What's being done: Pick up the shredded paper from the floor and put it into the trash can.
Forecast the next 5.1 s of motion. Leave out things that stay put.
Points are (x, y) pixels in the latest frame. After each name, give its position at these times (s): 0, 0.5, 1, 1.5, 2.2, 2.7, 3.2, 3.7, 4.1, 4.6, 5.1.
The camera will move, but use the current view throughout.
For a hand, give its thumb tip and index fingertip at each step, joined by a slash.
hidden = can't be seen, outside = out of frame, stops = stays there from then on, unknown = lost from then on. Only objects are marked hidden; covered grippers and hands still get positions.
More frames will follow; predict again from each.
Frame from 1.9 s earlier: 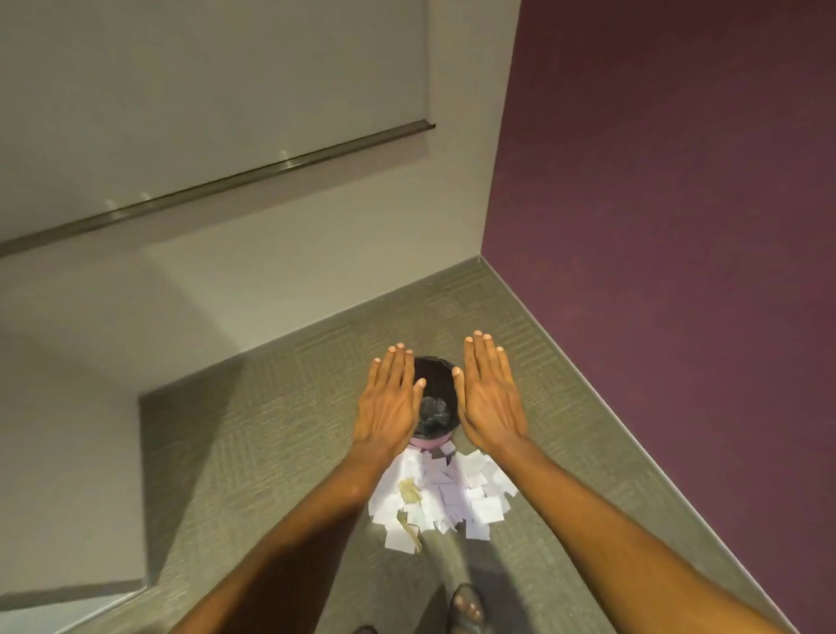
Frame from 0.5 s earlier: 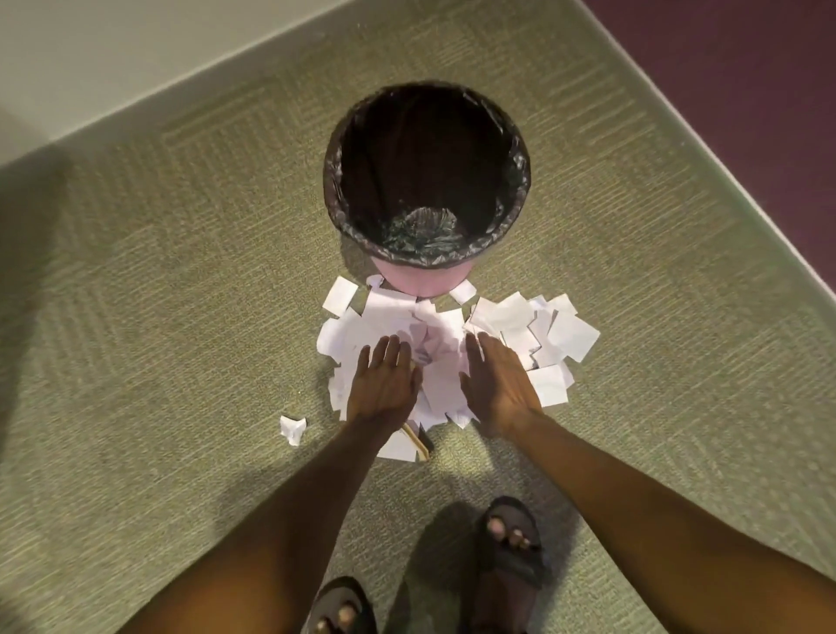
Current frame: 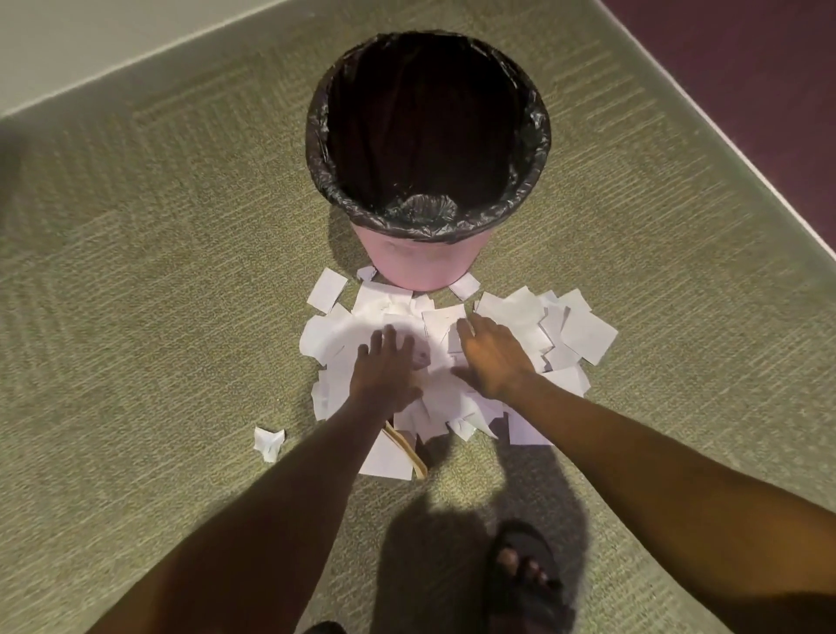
small bunch of white paper scraps: hidden (404, 324) (421, 326) (423, 325) (403, 319) (357, 140) (380, 191) hidden hidden hidden hidden
bunch of white paper pieces: hidden (460, 363) (455, 349) (468, 384) (483, 320) (476, 111) hidden hidden hidden hidden hidden
bunch of white paper pieces: hidden hidden hidden hidden hidden hidden hidden hidden (489, 314) (492, 316) (486, 333)
left hand: (417, 389)/(406, 337) (414, 371)/(413, 308) (412, 355)/(421, 319) (411, 343)/(421, 315) (402, 327)/(407, 315) (356, 170)/(358, 147) (413, 161)/(405, 109) (435, 363)/(423, 362) (463, 348)/(473, 311) (481, 343)/(503, 307) (475, 329)/(481, 322)
right hand: (454, 369)/(462, 322) (450, 366)/(449, 328) (452, 358)/(450, 337) (456, 383)/(459, 361) (474, 280)/(473, 271) (503, 82)/(501, 40) (471, 127)/(473, 114) (503, 310)/(523, 308) (512, 360)/(527, 292) (528, 355)/(519, 321) (514, 352)/(509, 323)

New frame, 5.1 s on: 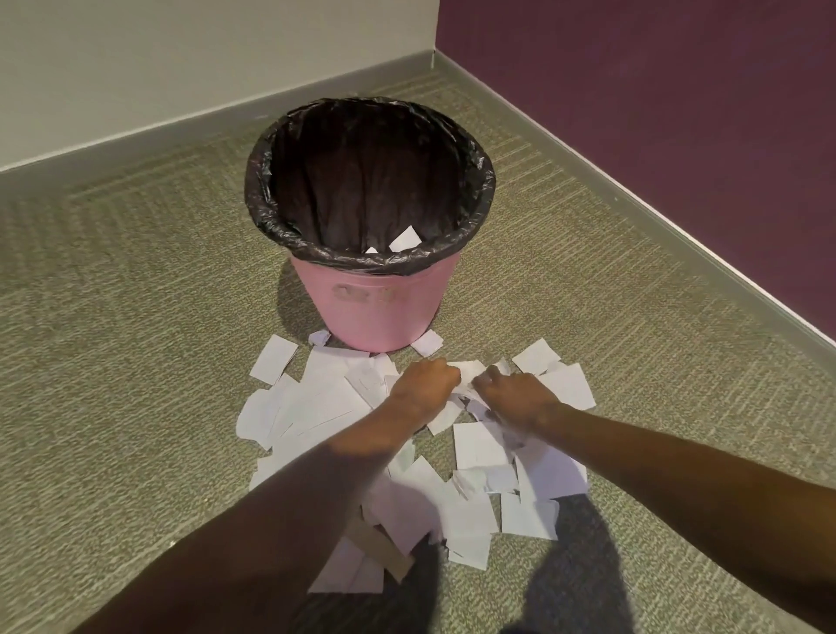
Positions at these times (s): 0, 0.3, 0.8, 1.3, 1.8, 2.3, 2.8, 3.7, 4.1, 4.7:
bunch of white paper pieces: (456, 390) (448, 390) (427, 363) (290, 37) hidden hidden hidden hidden hidden hidden
large bunch of white paper scraps: (502, 403) (501, 405) (534, 377) (484, 273) (441, 175) (421, 165) hidden hidden hidden hidden
bunch of white paper pieces: hidden hidden hidden hidden hidden hidden (315, 406) (320, 408) (343, 413) (346, 409)
bunch of white paper scraps: hidden hidden hidden hidden hidden hidden (371, 405) (371, 405) (380, 424) (394, 400)
left hand: (443, 386)/(449, 379) (426, 380)/(437, 379) (380, 350)/(390, 360) (269, 91)/(268, 79) (333, 190)/(326, 158) (238, 289)/(231, 301) (326, 404)/(282, 381) (325, 422)/(329, 384) (323, 424)/(336, 413) (326, 411)/(316, 397)
right hand: (490, 410)/(479, 377) (488, 385)/(477, 377) (505, 359)/(503, 348) (460, 265)/(471, 261) (430, 165)/(419, 140) (421, 159)/(433, 137) (390, 180)/(403, 135) (385, 432)/(356, 374) (398, 407)/(379, 397) (441, 368)/(425, 365)

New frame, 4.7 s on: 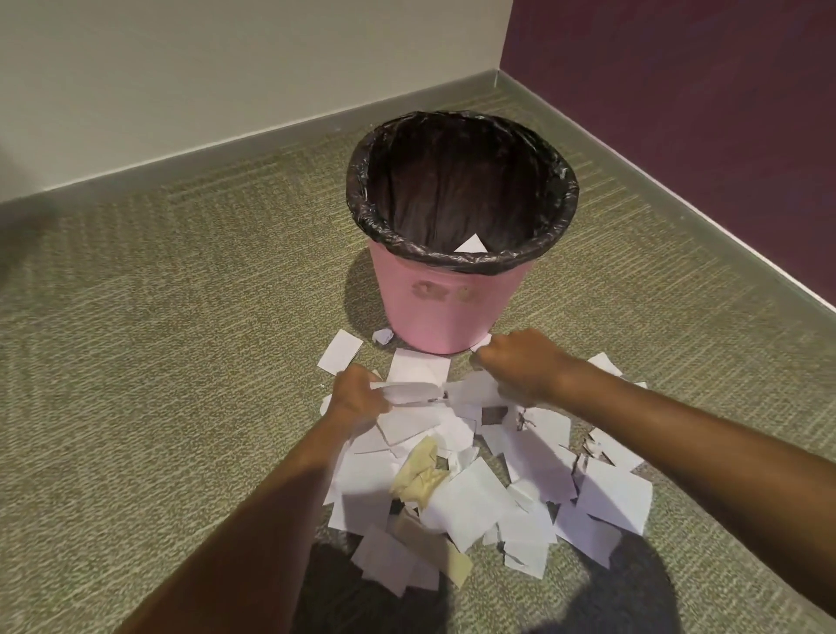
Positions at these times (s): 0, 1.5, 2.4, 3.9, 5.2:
bunch of white paper pieces: (408, 405) (433, 189) hidden hidden hidden
bunch of white paper scraps: (481, 390) (531, 157) hidden hidden hidden
small bunch of white paper pieces: (419, 369) (419, 369) (419, 369) (434, 379) (448, 388)
small bunch of white paper scraps: hidden hidden (500, 441) (502, 473) (537, 457)
left hand: (389, 405)/(379, 391) (409, 188)/(428, 168) (381, 348)/(363, 333) (436, 404)/(425, 372) (435, 410)/(427, 370)
right hand: (510, 369)/(493, 366) (558, 175)/(543, 154) (482, 376)/(500, 385) (515, 481)/(485, 457) (560, 461)/(534, 456)

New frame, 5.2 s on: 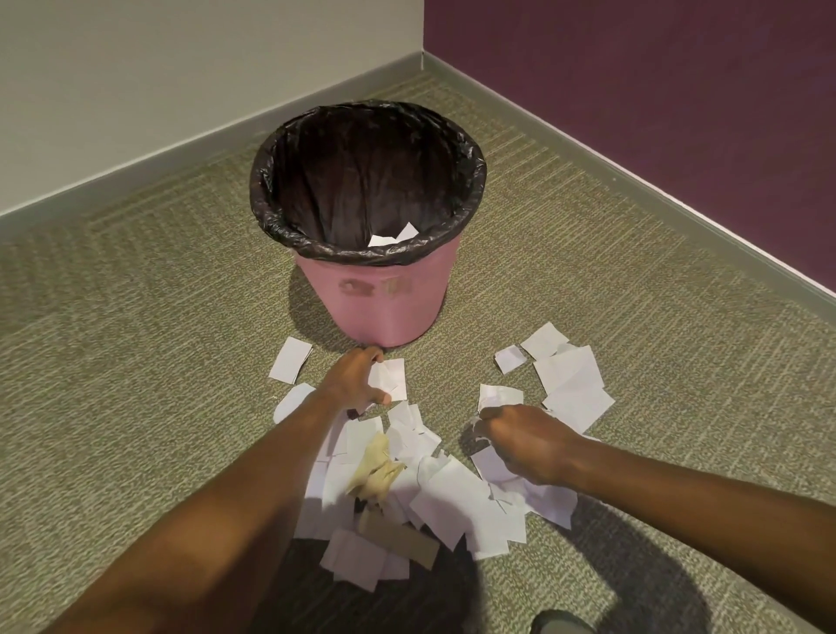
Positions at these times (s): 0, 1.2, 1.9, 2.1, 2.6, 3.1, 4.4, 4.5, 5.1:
small bunch of white paper pieces: (385, 382) (308, 356) (287, 108) (367, 209) hidden hidden hidden hidden hidden
small bunch of white paper scraps: (489, 434) (380, 144) hidden hidden hidden hidden hidden hidden hidden
bunch of crumpled white paper scraps: hidden hidden (315, 470) (315, 470) (315, 470) (344, 456) (362, 404) (359, 404) (309, 380)
small bunch of white paper pieces: hidden hidden (399, 438) (399, 438) (399, 438) (386, 449) (378, 354) (336, 285) hidden
left hand: (391, 404)/(379, 364) (337, 372)/(330, 361) (333, 147)/(312, 134) (385, 201)/(373, 161) (321, 372)/(308, 357) (339, 481)/(350, 420) (368, 390)/(348, 391) (367, 387)/(346, 395) (345, 370)/(332, 373)
right hand: (508, 435)/(485, 434) (370, 152)/(351, 143) (398, 182)/(377, 183) (390, 261)/(372, 269) (384, 465)/(367, 389) (406, 453)/(385, 425) (386, 330)/(361, 310) (356, 272)/(338, 260) (364, 175)/(359, 159)

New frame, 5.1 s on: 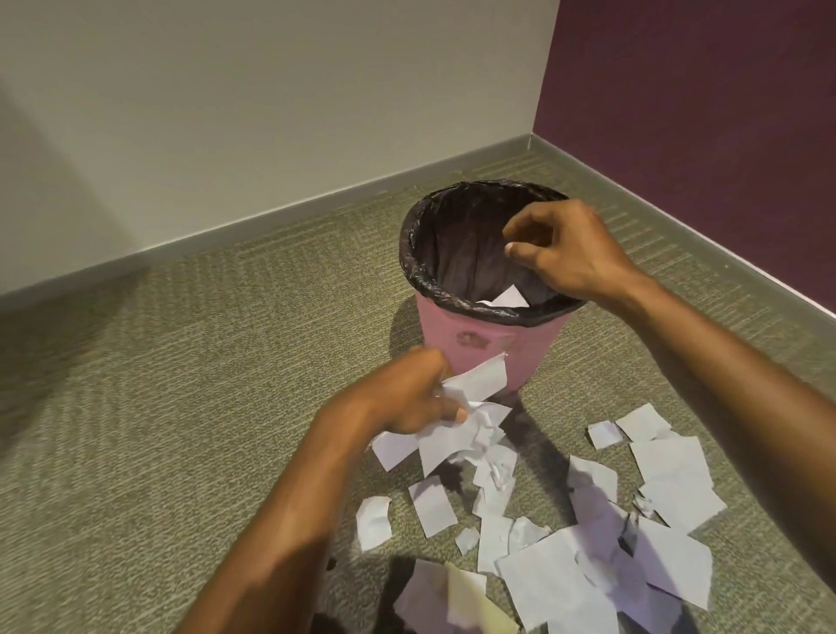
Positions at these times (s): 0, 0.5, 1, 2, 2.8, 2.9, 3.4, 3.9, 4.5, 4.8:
bunch of crumpled white paper scraps: (464, 418) (530, 175) (520, 289) hidden hidden hidden hidden hidden hidden hidden
white paper slip: (432, 506) (432, 506) (432, 506) (432, 506) (455, 505) (455, 502) (461, 320) hidden hidden hidden
narrow bunch of white paper slips: (495, 481) (495, 481) (495, 481) (495, 481) (500, 480) (505, 470) (529, 226) hidden hidden hidden
left hand: (467, 414)/(454, 415) (482, 199)/(471, 196) (500, 257)/(498, 230) (466, 537)/(450, 461) (452, 505)/(451, 498) (450, 502)/(449, 503) (475, 333)/(469, 324) (525, 277)/(499, 248) (546, 568)/(538, 491) (518, 615)/(529, 538)
right hand: (507, 246)/(503, 232) (603, 230)/(594, 229) (579, 258)/(569, 241) (500, 556)/(449, 464) (511, 483)/(497, 467) (520, 477)/(513, 474) (506, 255)/(505, 234) (582, 266)/(561, 246) (604, 506)/(585, 445) (594, 523)/(558, 469)

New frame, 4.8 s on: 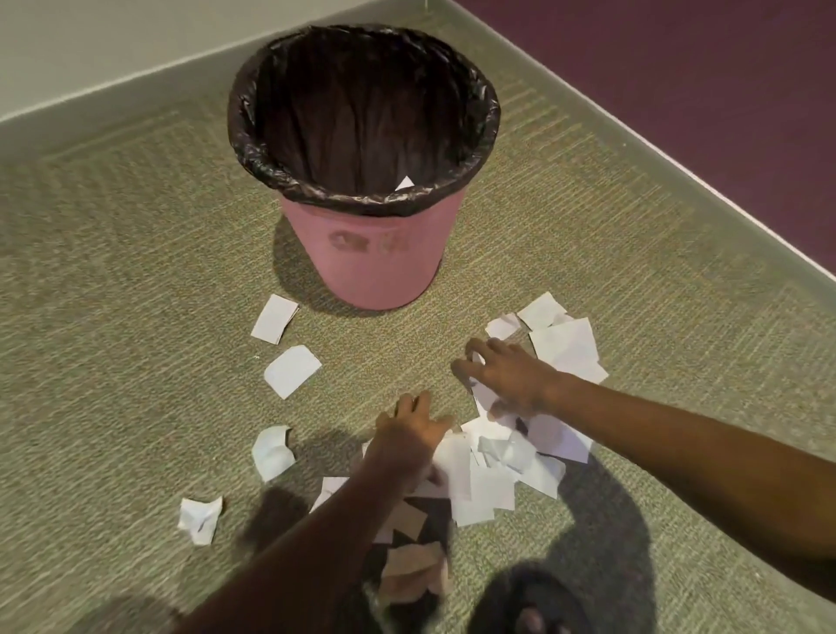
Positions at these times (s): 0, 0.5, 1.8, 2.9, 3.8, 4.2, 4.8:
small bunch of white paper pieces: (489, 390) (494, 402) (425, 61) hidden hidden hidden hidden
bunch of white paper pieces: hidden hidden (500, 438) (500, 438) (512, 453) (500, 372) (289, 67)
bunch of large white paper pieces: (568, 350) (568, 350) (568, 350) (563, 360) (539, 363) (537, 273) (423, 42)
left hand: (426, 505)/(435, 436) (444, 456)/(443, 425) (331, 86)/(311, 94) (522, 473)/(503, 410) (497, 453)/(490, 434) (491, 376)/(490, 353) (305, 87)/(260, 77)
right hand: (495, 411)/(462, 368) (499, 395)/(482, 390) (425, 53)/(437, 28) (574, 386)/(560, 313) (562, 342)/(562, 334) (545, 278)/(537, 270) (441, 84)/(449, 68)

